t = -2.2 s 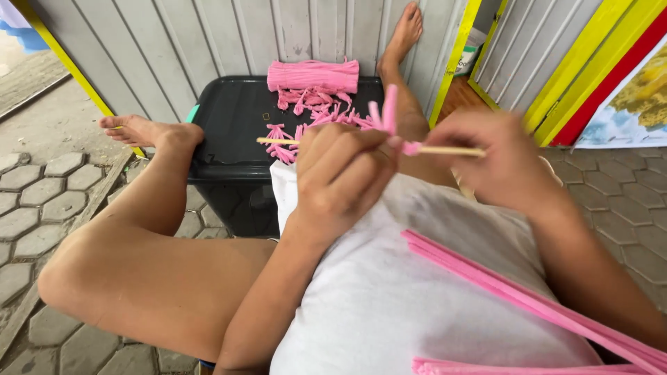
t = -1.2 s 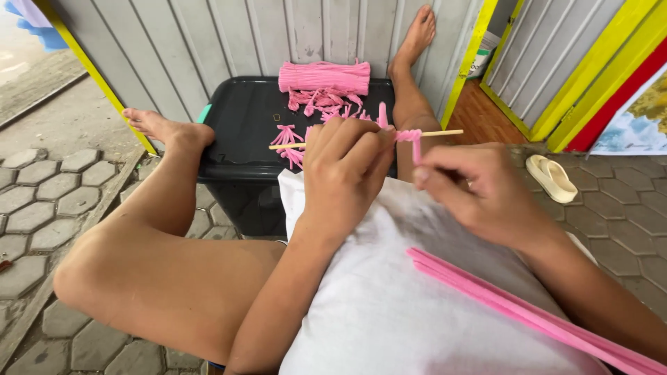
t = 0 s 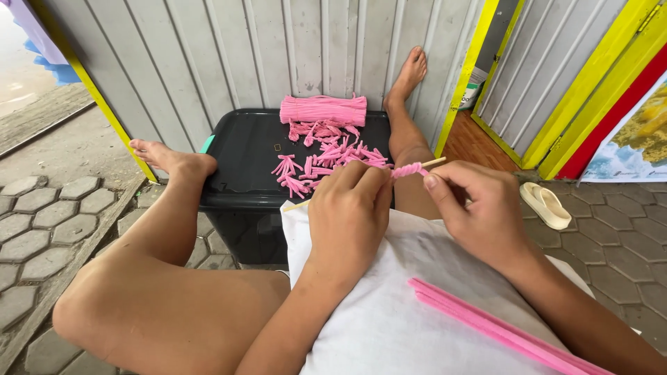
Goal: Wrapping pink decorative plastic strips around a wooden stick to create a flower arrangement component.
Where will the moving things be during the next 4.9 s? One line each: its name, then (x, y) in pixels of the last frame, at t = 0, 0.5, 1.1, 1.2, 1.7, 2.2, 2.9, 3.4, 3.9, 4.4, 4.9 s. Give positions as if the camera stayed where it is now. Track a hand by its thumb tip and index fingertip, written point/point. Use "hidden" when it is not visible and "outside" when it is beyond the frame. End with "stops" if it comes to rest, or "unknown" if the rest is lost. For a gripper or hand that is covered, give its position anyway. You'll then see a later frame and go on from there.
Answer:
wooden stick: (367, 183) (386, 198) (379, 191) (373, 193) (365, 191) (390, 200) (376, 182) (385, 160) (392, 177) (393, 172) (389, 176)
coiled pink pipe cleaner piece: (406, 171) (419, 197) (410, 166) (409, 167) (397, 186) (414, 201) (409, 182) (409, 166) (433, 175) (425, 163) (421, 158)
left hand: (386, 175)/(388, 179) (416, 195)/(405, 214) (397, 179)/(392, 186) (392, 184)/(387, 192) (381, 190)/(372, 200) (405, 206)/(403, 205) (397, 181)/(390, 196) (388, 164)/(386, 157) (415, 181)/(416, 170) (411, 175)/(412, 157) (410, 170)/(406, 172)
right hand: (431, 179)/(429, 196) (455, 192)/(478, 213) (428, 161)/(422, 171) (425, 162)/(424, 171) (421, 176)/(425, 173) (438, 195)/(443, 198) (425, 170)/(437, 198) (453, 160)/(446, 174) (444, 167)/(445, 172) (412, 177)/(412, 167) (420, 173)/(419, 167)

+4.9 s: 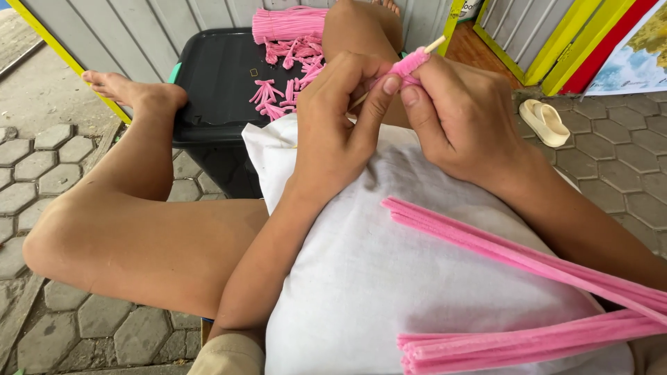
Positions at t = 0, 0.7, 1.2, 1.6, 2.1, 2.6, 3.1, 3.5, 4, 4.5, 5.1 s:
wooden stick: (370, 92) (352, 81) (354, 81) (355, 99) (349, 108) (350, 103) (363, 89) (362, 106) (377, 100) (373, 106) (383, 91)
coiled pink pipe cleaner piece: (409, 66) (397, 66) (396, 62) (388, 78) (375, 93) (380, 83) (399, 70) (401, 75) (408, 77) (407, 79) (411, 74)
left hand: (395, 81)/(390, 84) (373, 64)/(375, 62) (377, 66)/(377, 58) (404, 83)/(389, 75) (407, 95)/(398, 92) (403, 93)/(393, 75) (390, 82)/(387, 76) (394, 88)/(392, 95) (390, 91)/(397, 99) (391, 98)/(396, 91) (388, 96)/(396, 79)
right hand: (407, 87)/(407, 80) (459, 67)/(424, 61) (452, 69)/(408, 55) (430, 72)/(405, 73) (412, 79)/(403, 75) (417, 75)/(407, 73) (383, 101)/(399, 62) (401, 86)/(403, 82) (406, 81)/(412, 88) (408, 82)/(413, 84) (414, 82)/(402, 82)

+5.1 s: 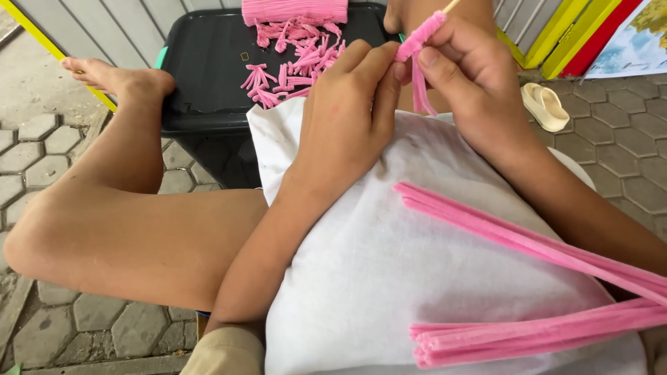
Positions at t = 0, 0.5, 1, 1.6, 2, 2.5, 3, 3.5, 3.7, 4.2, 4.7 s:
wooden stick: (388, 69) (390, 72) (379, 84) (379, 77) (378, 76) (398, 80) (384, 74) (383, 77) (375, 81) (395, 78) (387, 77)
coiled pink pipe cleaner piece: (418, 50) (430, 42) (421, 49) (420, 46) (411, 44) (440, 54) (421, 39) (420, 57) (417, 53) (432, 51) (426, 58)
left hand: (394, 73)/(402, 55) (391, 79)/(403, 60) (399, 79)/(394, 66) (392, 78)/(393, 69) (391, 78)/(389, 82) (399, 91)/(410, 60) (394, 73)/(397, 53) (390, 82)/(398, 56) (387, 78)/(394, 46) (392, 87)/(407, 45) (394, 82)/(403, 47)
right hand: (421, 59)/(408, 59) (420, 60)/(401, 74) (406, 73)/(406, 71) (409, 69)/(416, 74) (414, 63)/(421, 68) (449, 67)/(459, 97) (424, 68)/(429, 72) (435, 67)/(407, 86) (415, 88)/(417, 76) (450, 67)/(454, 92) (445, 68)/(428, 98)

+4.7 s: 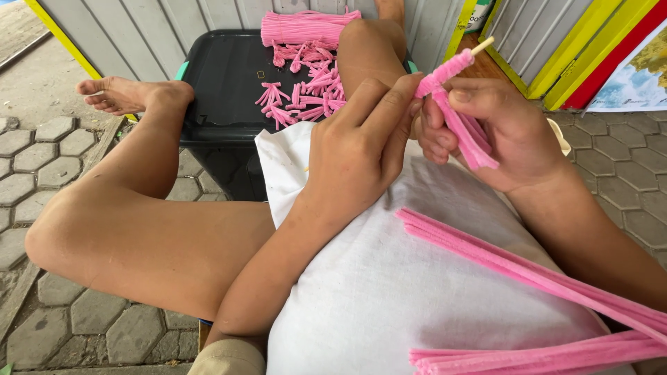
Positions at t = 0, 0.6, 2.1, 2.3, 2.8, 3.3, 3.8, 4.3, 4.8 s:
wooden stick: (401, 104) (397, 112) (426, 98) (318, 42) (258, 20) (337, 62) (359, 68) (343, 58) (428, 72)
coiled pink pipe cleaner piece: (444, 96) (444, 97) (601, 94) (509, 98) (340, 104) (226, 108) stops
thin bundle of pink pipe cleaners: (534, 271) (534, 271) (534, 271) (534, 271) (534, 271) (495, 238) (497, 217) (501, 211) (520, 178)
thick bundle of pink pipe cleaners: (540, 357) (540, 357) (540, 357) (540, 357) (540, 357) (540, 357) (585, 329) (573, 330) (586, 292)
loose pink pipe cleaners: hidden hidden hidden hidden hidden hidden (479, 152) (460, 192) (442, 111)
left hand: (408, 109)/(418, 78) (412, 107)/(415, 83) (394, 119)/(409, 96) (312, 73)/(321, 48) (262, 43)/(275, 33) (341, 69)/(353, 66) (360, 79)/(378, 68) (345, 73)/(360, 65) (387, 101)/(395, 82)
right hand: (458, 99)/(440, 127) (446, 94)/(438, 90) (574, 53)/(551, 50) unknown

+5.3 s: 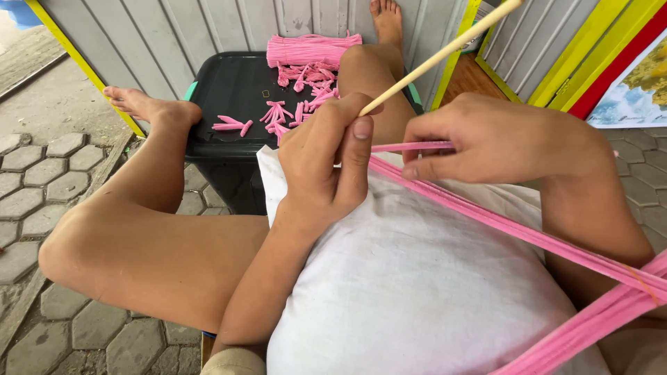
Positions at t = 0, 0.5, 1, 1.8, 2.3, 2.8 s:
wooden stick: (391, 93) (455, 133) (453, 159) (435, 193) (435, 199) (443, 191)
thin bundle of pink pipe cleaners: (516, 229) (547, 198) (525, 196) (546, 204) (513, 211) (513, 208)
thick bundle of pink pipe cleaners: (589, 323) (587, 309) (578, 305) (562, 291) (551, 289) (557, 284)
loose pink pipe cleaners: (438, 145) (432, 102) (445, 80) (545, 79) (603, 124) (660, 167)
left hand: (367, 118)/(374, 112) (418, 140)/(424, 123) (430, 154)/(431, 137) (411, 196)/(418, 193) (413, 202)/(419, 198) (416, 193)/(424, 190)
right hand: (413, 175)/(428, 171) (411, 129)/(411, 132) (409, 99)/(405, 112) (575, 35)/(582, 49) unknown

